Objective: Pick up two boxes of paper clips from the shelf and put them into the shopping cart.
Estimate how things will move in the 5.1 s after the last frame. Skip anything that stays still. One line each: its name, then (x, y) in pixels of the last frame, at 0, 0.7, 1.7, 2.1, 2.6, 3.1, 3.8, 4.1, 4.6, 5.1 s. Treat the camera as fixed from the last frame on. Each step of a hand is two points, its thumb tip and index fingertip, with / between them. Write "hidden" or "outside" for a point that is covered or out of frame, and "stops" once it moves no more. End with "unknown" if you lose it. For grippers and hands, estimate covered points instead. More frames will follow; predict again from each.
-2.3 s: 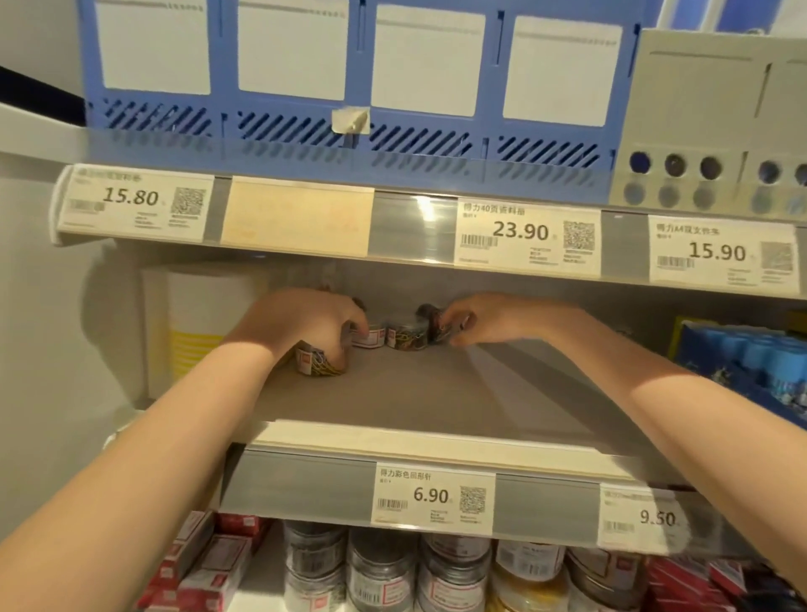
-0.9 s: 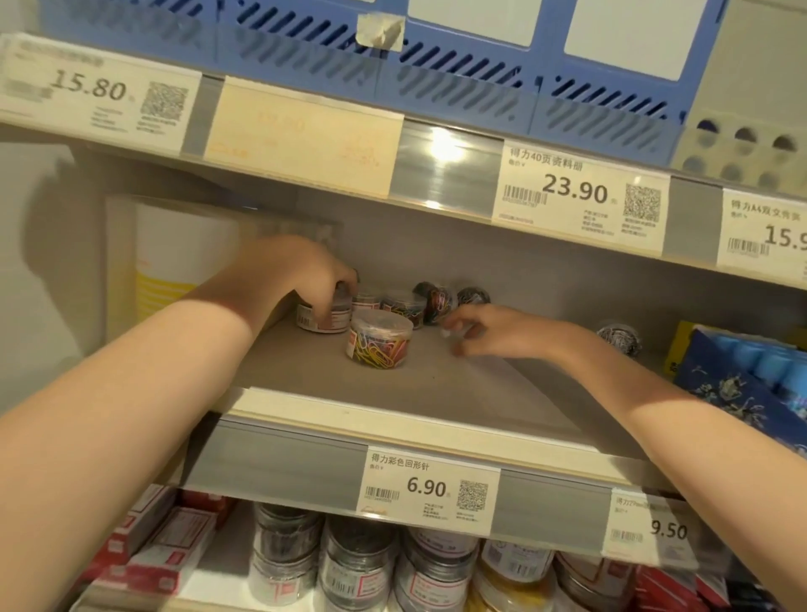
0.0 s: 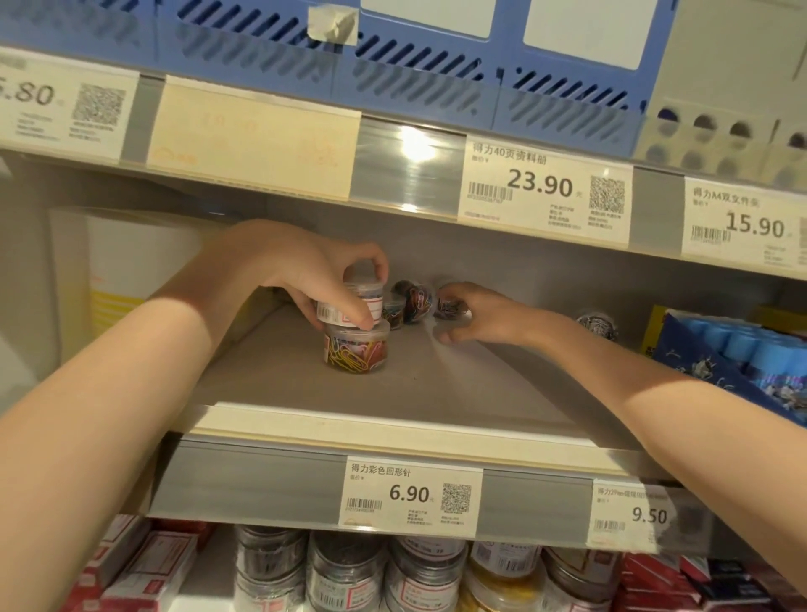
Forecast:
tub of colored paper clips: (356, 347) (356, 347) (356, 347) (356, 347) (356, 347) (356, 347) (356, 347) (356, 347) (409, 358) (415, 359)
paper clip tub with red and white label: (351, 303) (359, 307) (362, 304) (385, 306) (412, 307) (410, 310) (410, 310) (411, 313) (415, 311) (420, 312)
bluish tub of colored paper clips: (412, 302) (419, 303) (463, 361) (469, 368) stops
tub of silver paper clips: (596, 328) (596, 328) (596, 328) (596, 328) (592, 329) (577, 329) (486, 304) (492, 321) (486, 327) (495, 327)
left hand: (371, 328)/(387, 291) (373, 345)/(392, 314) (379, 346)/(392, 315) (403, 345)/(417, 313) (434, 363)/(437, 298) (432, 357)/(439, 297) (422, 350)/(434, 298) (423, 352)/(438, 295) (428, 351)/(441, 294) (440, 367)/(427, 320)
right hand: (436, 340)/(434, 301) (413, 333)/(415, 289) (460, 379)/(453, 334) (553, 374)/(546, 312) (575, 357)/(582, 305) (575, 341)/(563, 304) (482, 319)/(495, 276) (471, 356)/(472, 293) (443, 365)/(446, 286) (454, 386)/(427, 325)

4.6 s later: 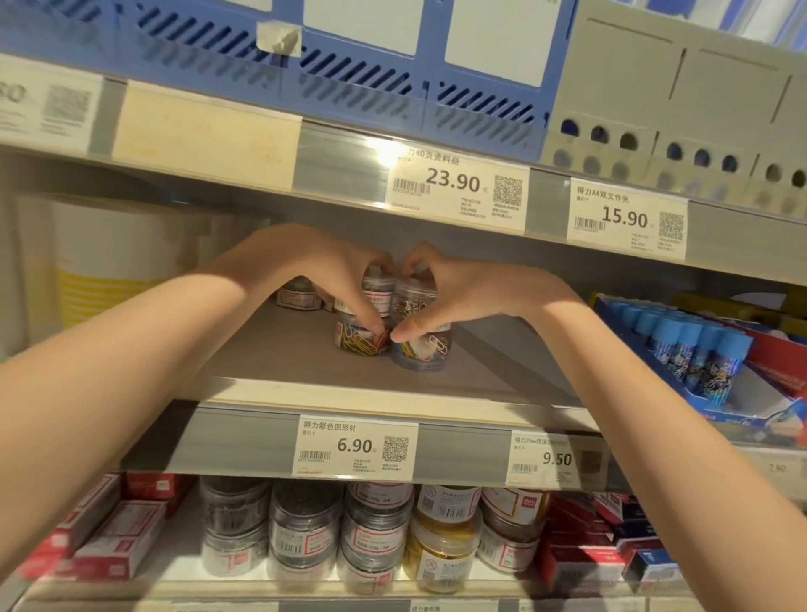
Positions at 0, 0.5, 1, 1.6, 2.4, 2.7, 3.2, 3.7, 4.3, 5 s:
tub of colored paper clips: (362, 334) (363, 335) (364, 339) (431, 342) outside outside hidden hidden hidden hidden
paper clip tub with red and white label: (371, 294) (374, 294) (377, 295) (446, 318) outside outside outside outside outside hidden
bluish tub of colored paper clips: (421, 346) (422, 346) (429, 347) (558, 371) outside outside hidden hidden hidden hidden
tub of silver paper clips: (417, 300) (431, 302) (446, 315) (669, 400) hidden hidden outside outside outside hidden
left hand: (382, 329)/(396, 279) (390, 342)/(383, 302) (386, 345)/(390, 291) (448, 371)/(469, 285) outside outside outside outside outside outside
right hand: (391, 339)/(399, 270) (402, 359)/(383, 307) (408, 350)/(425, 295) (561, 405)/(550, 324) outside outside outside outside outside outside

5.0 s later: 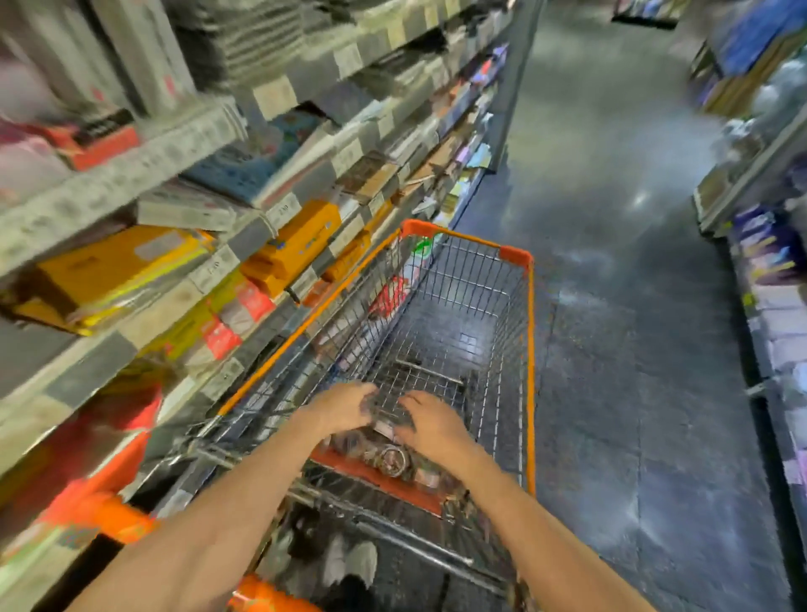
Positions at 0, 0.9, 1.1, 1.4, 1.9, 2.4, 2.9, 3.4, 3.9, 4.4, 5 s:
left hand: (372, 416)/(378, 397) outside unknown
right hand: (394, 425)/(399, 390) outside unknown

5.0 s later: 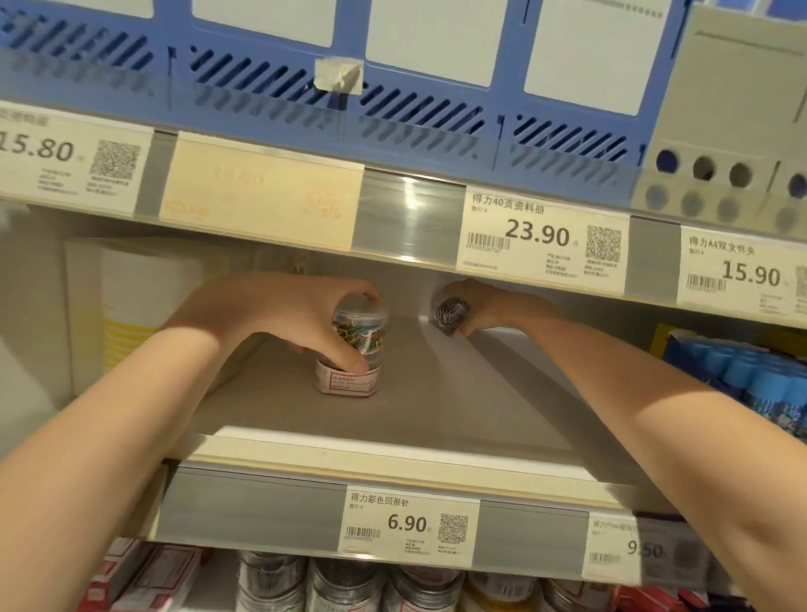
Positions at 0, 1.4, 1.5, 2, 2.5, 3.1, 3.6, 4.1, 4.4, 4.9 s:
paper clip tub with red and white label: (348, 375) (316, 390) (308, 387) (292, 377) (292, 376) (303, 381) (325, 389) (320, 388) (320, 388) (366, 373)
tub of colored paper clips: (358, 331) (317, 339) (309, 334) (294, 327) (294, 328) (304, 331) (329, 338) (329, 338) (331, 337) (374, 336)
tub of silver paper clips: (450, 312) (413, 368) (401, 373) (396, 371) (396, 371) (396, 371) (396, 371) (395, 375) (395, 375) (418, 358)
tub of colored paper clips: (327, 298) (327, 298) (327, 298) (327, 298) (325, 291) (389, 281) (403, 336) (397, 335) (398, 333) (428, 339)
left hand: (374, 372)/(388, 304) (345, 371)/(320, 293) (338, 367)/(309, 293) (315, 352)/(284, 293) (317, 349)/(285, 288) (332, 358)/(299, 293) (357, 378)/(327, 309) (349, 400)/(367, 337) (347, 410)/(364, 340) (384, 391)/(388, 315)
right hand: (455, 345)/(441, 314) (412, 385)/(418, 340) (397, 395)/(404, 347) (344, 323)/(338, 286) (307, 314)/(316, 282) (375, 307)/(367, 274) (394, 360)/(374, 304) (380, 385)/(371, 346) (378, 382)/(372, 350) (415, 379)/(419, 314)

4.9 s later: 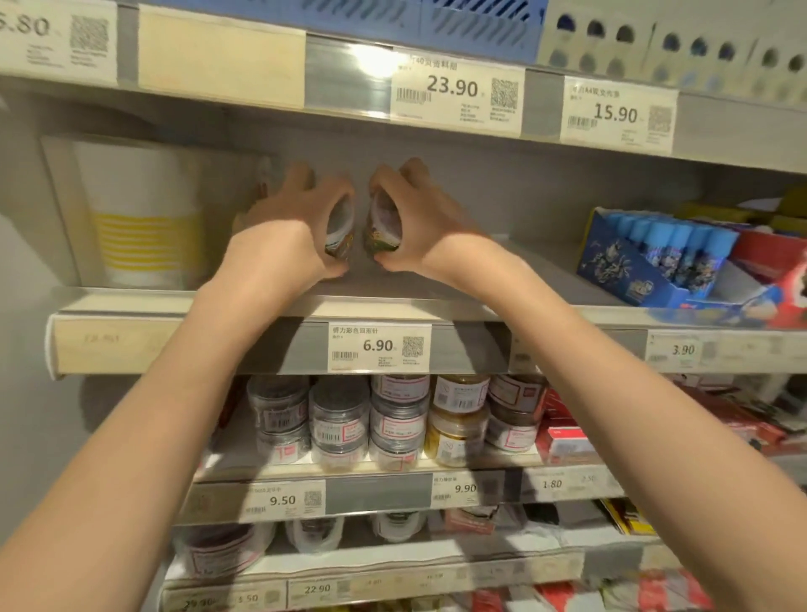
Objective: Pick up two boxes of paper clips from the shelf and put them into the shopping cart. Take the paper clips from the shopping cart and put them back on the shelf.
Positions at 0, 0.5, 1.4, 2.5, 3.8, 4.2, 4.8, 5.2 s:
paper clip tub with red and white label: (335, 250) (536, 279) outside outside hidden hidden hidden hidden
tub of colored paper clips: (338, 220) (547, 247) outside outside hidden hidden hidden hidden
tub of silver paper clips: (380, 240) (583, 281) outside outside hidden hidden hidden hidden
tub of colored paper clips: (385, 217) (714, 291) outside outside hidden hidden hidden hidden
left hand: (352, 266)/(348, 201) (542, 304)/(589, 218) outside outside outside outside outside outside
right hand: (378, 255)/(376, 200) (574, 312)/(595, 234) outside outside outside outside outside outside

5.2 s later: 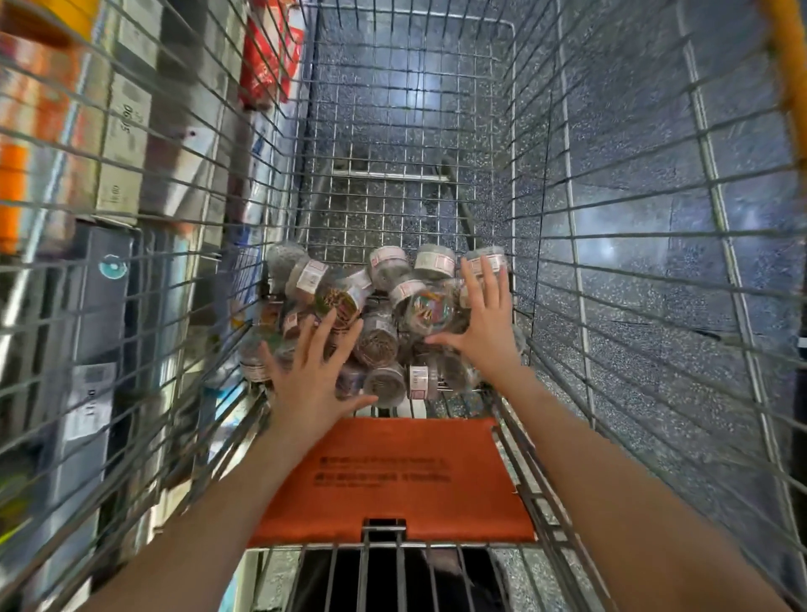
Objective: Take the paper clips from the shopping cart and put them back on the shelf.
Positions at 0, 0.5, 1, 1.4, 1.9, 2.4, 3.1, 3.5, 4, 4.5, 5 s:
tub of silver paper clips: (385, 385) (385, 385) (385, 385) (385, 385) (375, 367) (388, 371) (338, 426) (325, 413) (328, 401) (327, 397) (313, 392)
tub of silver paper clips: hidden hidden (430, 303) (430, 303) (430, 303) (430, 303) (430, 303) (427, 306) (426, 308) (421, 302) (365, 349)
tub of multicolored paper clips: (429, 310) (387, 249) stops
left hand: (382, 392)/(356, 313) (406, 373)/(391, 302) (388, 285)/(359, 224) (364, 317)/(349, 261) (339, 361)/(334, 321) (366, 387)/(359, 315) (397, 396)/(377, 342) (407, 377)/(368, 339) (391, 377)/(358, 355) (401, 383)/(367, 329) (402, 375)/(356, 324)
right hand: (423, 340)/(465, 257) (409, 285)/(451, 215) (418, 332)/(459, 267) (408, 309)/(444, 239) (377, 382)/(400, 336) (382, 366)/(407, 324) (395, 357)/(410, 319) (412, 326)/(435, 288) (411, 314)/(429, 296) (406, 321)/(421, 277) (359, 354)/(367, 325)

